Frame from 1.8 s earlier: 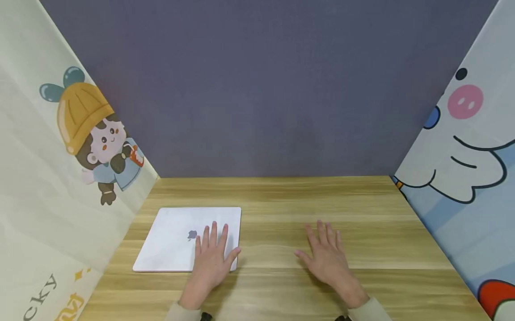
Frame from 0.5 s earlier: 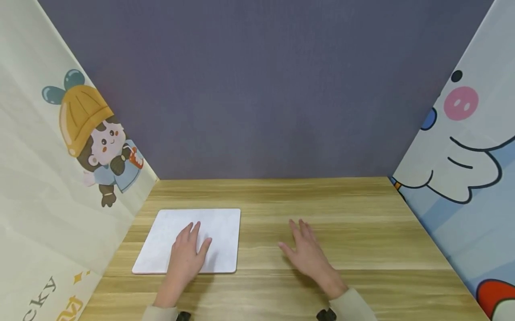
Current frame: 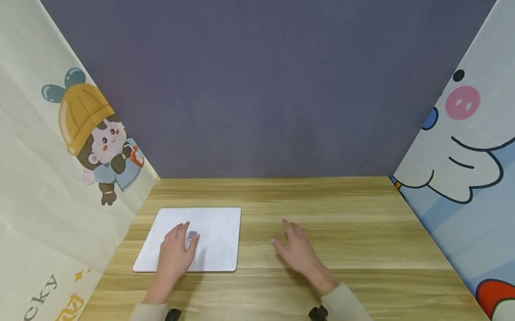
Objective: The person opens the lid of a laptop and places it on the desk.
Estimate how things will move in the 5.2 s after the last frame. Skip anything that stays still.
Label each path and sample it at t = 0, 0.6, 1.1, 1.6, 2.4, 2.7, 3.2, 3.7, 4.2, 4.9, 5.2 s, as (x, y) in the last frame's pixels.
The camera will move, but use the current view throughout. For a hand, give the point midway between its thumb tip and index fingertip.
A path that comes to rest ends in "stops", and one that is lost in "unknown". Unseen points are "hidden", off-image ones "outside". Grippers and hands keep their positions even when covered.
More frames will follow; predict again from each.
left hand: (192, 232) (178, 234) (169, 230) (162, 230) (155, 231) (155, 232) (154, 232) (154, 233) stops
right hand: (281, 231) (272, 232) (262, 232) (253, 230) (243, 229) (239, 231) (233, 234) (232, 235) (232, 238) stops

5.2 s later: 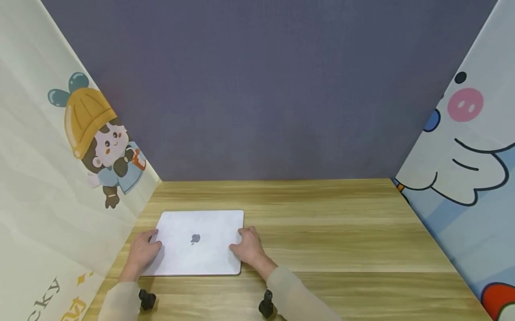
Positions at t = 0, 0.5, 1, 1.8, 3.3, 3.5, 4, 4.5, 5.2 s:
silver laptop: (195, 242) (198, 242) (200, 243) (205, 244) (221, 244) (223, 244) (227, 244) (233, 245) (239, 247)
left hand: (155, 239) (158, 241) (160, 242) (166, 242) (182, 243) (184, 243) (188, 243) (193, 244) (198, 245)
right hand: (237, 241) (241, 241) (243, 242) (249, 241) (264, 241) (266, 241) (270, 240) (275, 240) (281, 242)

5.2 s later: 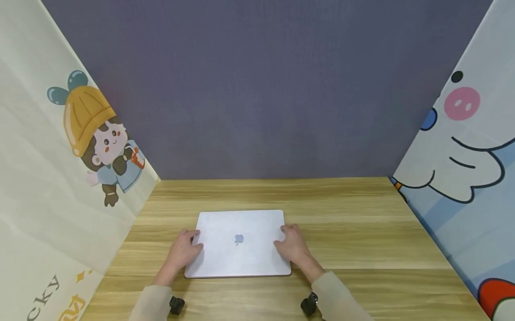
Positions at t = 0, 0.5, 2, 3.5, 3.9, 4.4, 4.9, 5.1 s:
silver laptop: (239, 243) (244, 243) (259, 245) (270, 246) stops
left hand: (199, 241) (205, 242) (219, 244) (231, 244) (232, 245) (231, 248) (234, 252) (235, 255)
right hand: (281, 237) (287, 237) (304, 241) (314, 241) (314, 242) (315, 248) (308, 259) (306, 264)

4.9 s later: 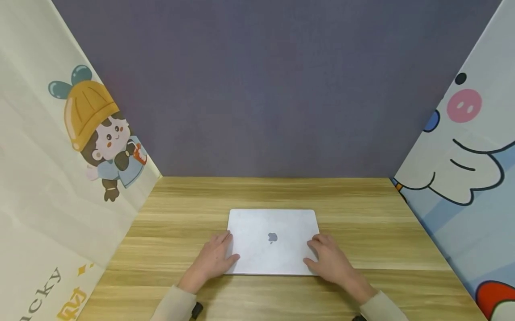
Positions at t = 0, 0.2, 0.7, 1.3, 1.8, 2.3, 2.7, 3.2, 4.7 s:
right hand: (310, 254) (307, 259) (306, 266) stops

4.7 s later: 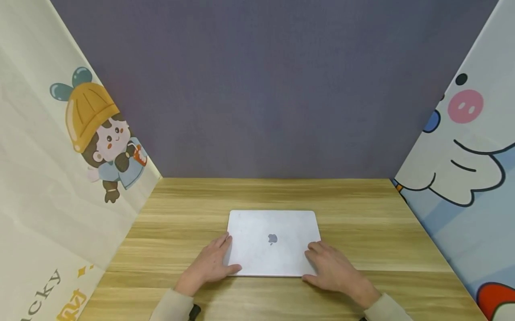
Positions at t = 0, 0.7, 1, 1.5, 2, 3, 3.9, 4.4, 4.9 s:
right hand: (308, 269) (310, 273) (310, 273) (312, 272) (311, 268) (313, 260) (316, 252) (312, 242) (309, 233)

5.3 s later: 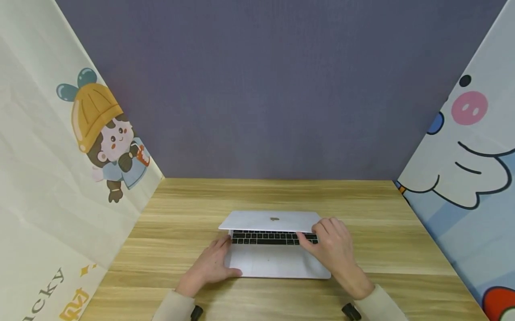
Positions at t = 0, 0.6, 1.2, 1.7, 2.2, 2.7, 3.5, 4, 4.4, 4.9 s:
silver laptop: (275, 242) (275, 241) (275, 239) (275, 236) (275, 234) (274, 231) (274, 229) stops
right hand: (310, 234) (309, 227) (309, 215) (307, 206) (306, 197) (305, 189) (304, 181) (302, 177) (302, 174) (301, 171)

